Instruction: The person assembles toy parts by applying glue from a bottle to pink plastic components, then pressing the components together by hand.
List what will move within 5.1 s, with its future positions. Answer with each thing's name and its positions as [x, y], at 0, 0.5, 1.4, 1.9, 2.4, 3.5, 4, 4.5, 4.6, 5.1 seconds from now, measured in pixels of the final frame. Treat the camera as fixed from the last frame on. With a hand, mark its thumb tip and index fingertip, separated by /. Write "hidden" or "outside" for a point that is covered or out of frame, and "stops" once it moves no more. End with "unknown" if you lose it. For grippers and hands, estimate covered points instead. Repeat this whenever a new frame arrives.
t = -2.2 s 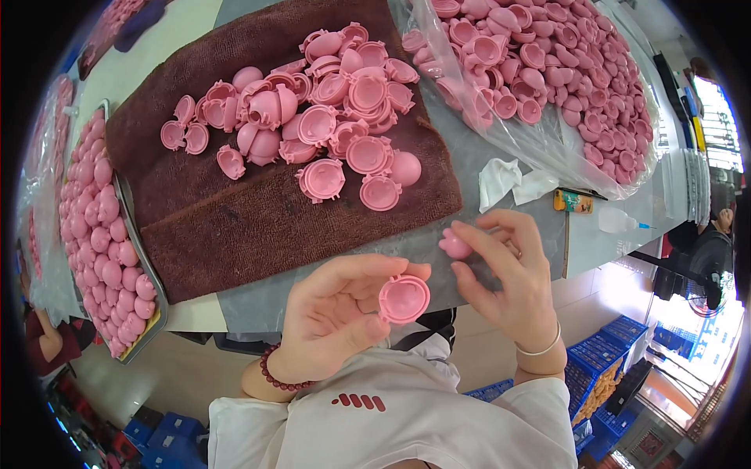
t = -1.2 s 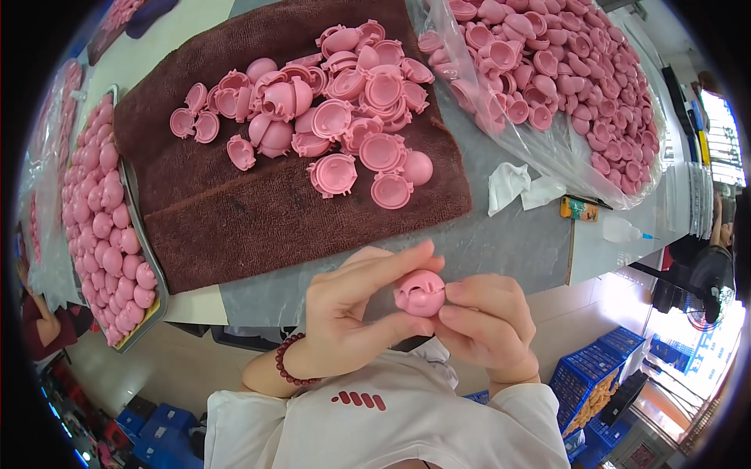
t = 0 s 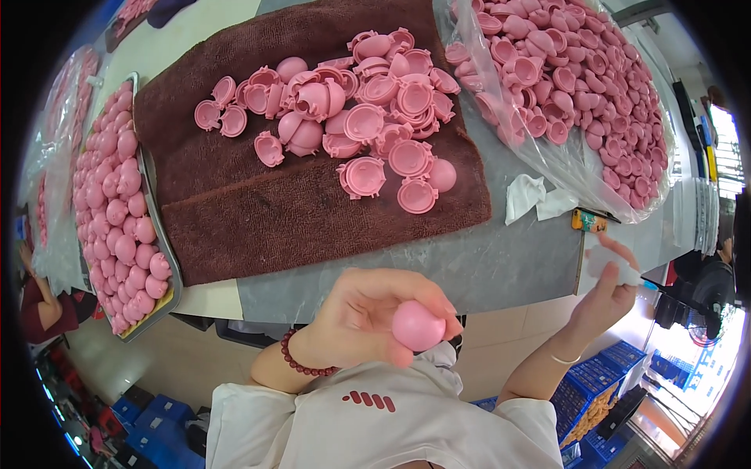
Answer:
pink half shell with tabs: [418, 326] [119, 229] hidden hidden hidden hidden hidden hidden hidden hidden
pink domed cap: [418, 325] [118, 227] hidden hidden hidden hidden hidden hidden hidden hidden
glue bottle with blue nozzle: [611, 265] [551, 271] [559, 264] [566, 359] [530, 364] [556, 343] [623, 245] stops
pink half shell with tabs: [269, 149] [269, 149] [297, 255] [449, 313] [448, 305] [433, 299] [432, 313] [449, 340] [445, 335] [428, 313]
left hand: [406, 373]/[438, 312] [140, 247]/[123, 222] [300, 279]/[292, 226] [419, 344]/[438, 275] [421, 339]/[435, 272] [420, 322]/[434, 292] [399, 330]/[429, 274] [429, 373]/[436, 314] [426, 369]/[432, 309] [415, 351]/[416, 287]
right hand: [614, 257]/[613, 242] [550, 268]/[549, 236] [563, 279]/[570, 219] [551, 416]/[562, 333] [504, 426]/[508, 335] [558, 398]/[571, 307] [619, 250]/[638, 244] [564, 142]/[571, 125] [552, 137]/[557, 121] [493, 271]/[490, 244]

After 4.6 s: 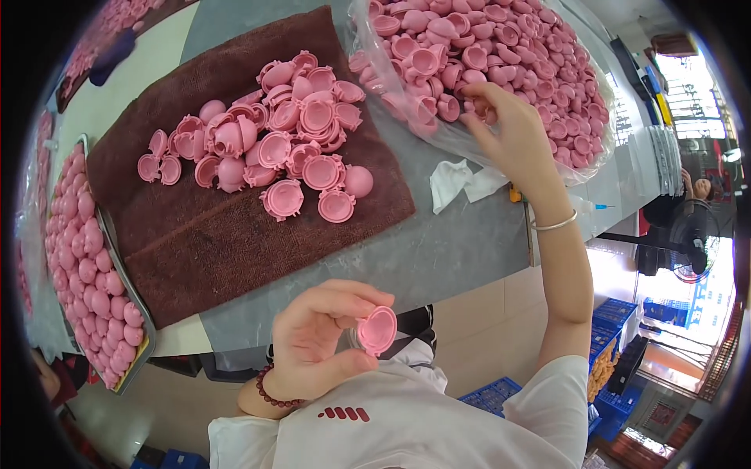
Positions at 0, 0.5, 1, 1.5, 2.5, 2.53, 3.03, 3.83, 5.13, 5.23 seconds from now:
pink half shell with tabs: [377, 331] [362, 316] [375, 294] [370, 305] [378, 319] [379, 318] [354, 326] [351, 322] [358, 328] [346, 341]
pink domed cap: hidden [409, 257] [388, 281] [408, 300] [387, 314] [386, 313] [341, 321] [348, 319] [356, 327] [342, 340]
crumpled white tissue: [449, 182] [449, 182] [449, 182] [449, 182] [449, 182] [449, 182] [449, 182] [442, 181] [431, 183] [446, 174]
left hand: [375, 367]/[363, 308] [359, 351]/[343, 290] [375, 324]/[363, 269] [371, 335]/[361, 277] [389, 344]/[382, 292] [388, 346]/[382, 292] [308, 350]/[371, 311] [333, 362]/[373, 297] [329, 348]/[363, 298] [321, 372]/[345, 306]
right hand: [471, 118]/[473, 101] [432, 261]/[421, 235] [428, 269]/[425, 249] [412, 299]/[409, 272] [392, 330]/[399, 326] [391, 330]/[399, 325] [587, 209]/[611, 206] [457, 212]/[454, 188] [450, 219]/[449, 192] [453, 209]/[460, 182]

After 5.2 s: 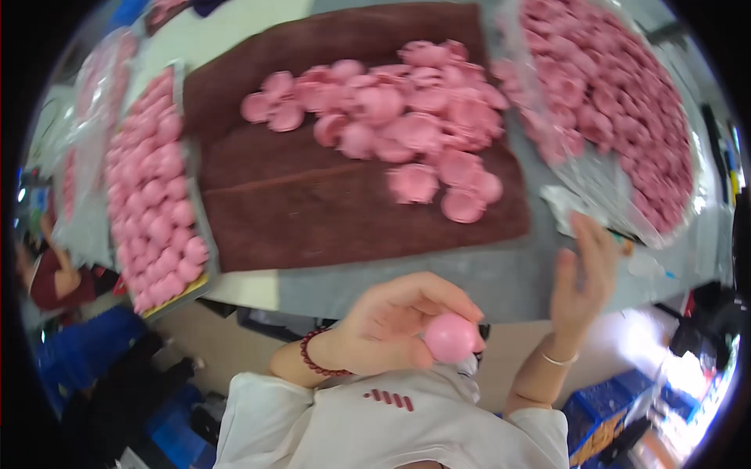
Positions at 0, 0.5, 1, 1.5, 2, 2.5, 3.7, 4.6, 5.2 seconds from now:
pink half shell with tabs: [451, 339] [143, 168] [292, 219] stops
pink domed cap: [451, 338] [143, 168] [292, 219] stops
left hand: [434, 366]/[464, 305] [143, 178]/[130, 156] [512, 386]/[527, 312] [502, 381]/[522, 332] [506, 375]/[512, 340] [510, 391]/[491, 387] [507, 373]/[479, 385] [503, 375]/[477, 389] [496, 379]/[460, 390]
right hand: [566, 245]/[577, 221] [612, 377]/[604, 250] [637, 316]/[579, 197] [633, 321]/[585, 199] unknown

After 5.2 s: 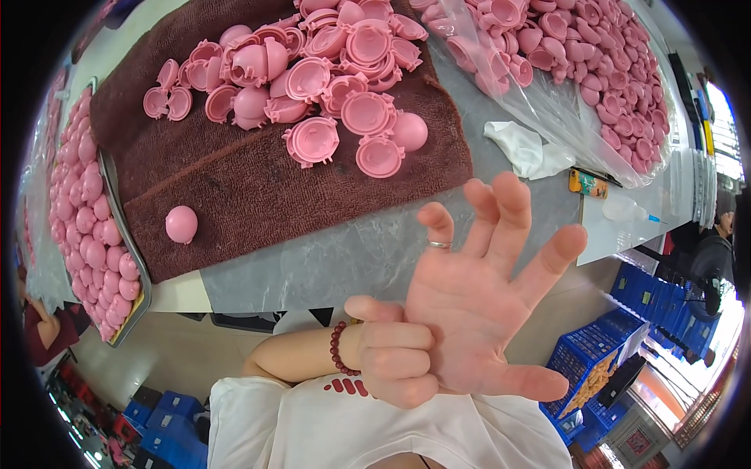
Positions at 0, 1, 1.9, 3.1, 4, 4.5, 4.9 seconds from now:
left hand: [452, 359]/[415, 375] [447, 369]/[426, 383] [440, 359]/[417, 375] [438, 367]/[417, 378] [463, 393]/[408, 402] [478, 386]/[424, 387] [471, 389]/[413, 388]
right hand: [565, 399]/[593, 219] [546, 413]/[593, 233] [546, 410]/[593, 238] [543, 413]/[586, 244] [392, 315]/[483, 182] [368, 332]/[437, 186] [383, 447]/[412, 209]

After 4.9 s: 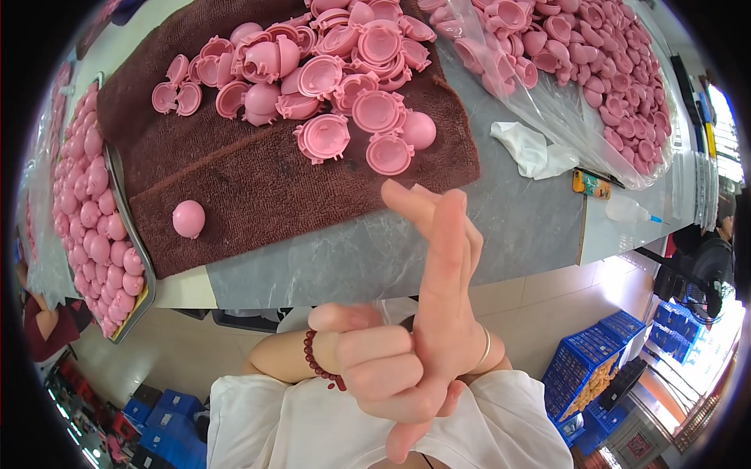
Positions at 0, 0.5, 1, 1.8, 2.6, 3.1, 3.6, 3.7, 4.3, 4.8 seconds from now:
left hand: [478, 386]/[420, 384] [461, 376]/[422, 387] [461, 384]/[421, 390] [458, 384]/[416, 393] [453, 384]/[415, 392] [407, 426]/[381, 385] [427, 379]/[449, 346] [427, 380]/[452, 347] [430, 378]/[458, 360] [445, 389]/[471, 345]
right hand: [392, 442]/[424, 205] [360, 342]/[415, 206] [367, 350]/[411, 226] [350, 363]/[391, 227] [366, 364]/[364, 271] [524, 447]/[428, 186] unknown

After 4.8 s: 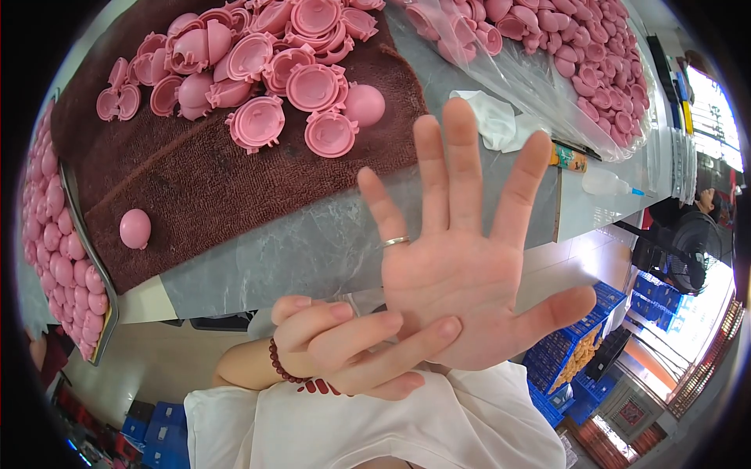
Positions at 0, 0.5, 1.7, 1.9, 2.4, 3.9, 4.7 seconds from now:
left hand: [420, 390]/[445, 341] [455, 416]/[463, 313] [444, 363]/[452, 348] [438, 336]/[439, 318] [446, 323]/[460, 288] [453, 309]/[469, 278] [456, 311]/[476, 289]
right hand: [603, 289]/[535, 132] [619, 330]/[608, 173] unknown

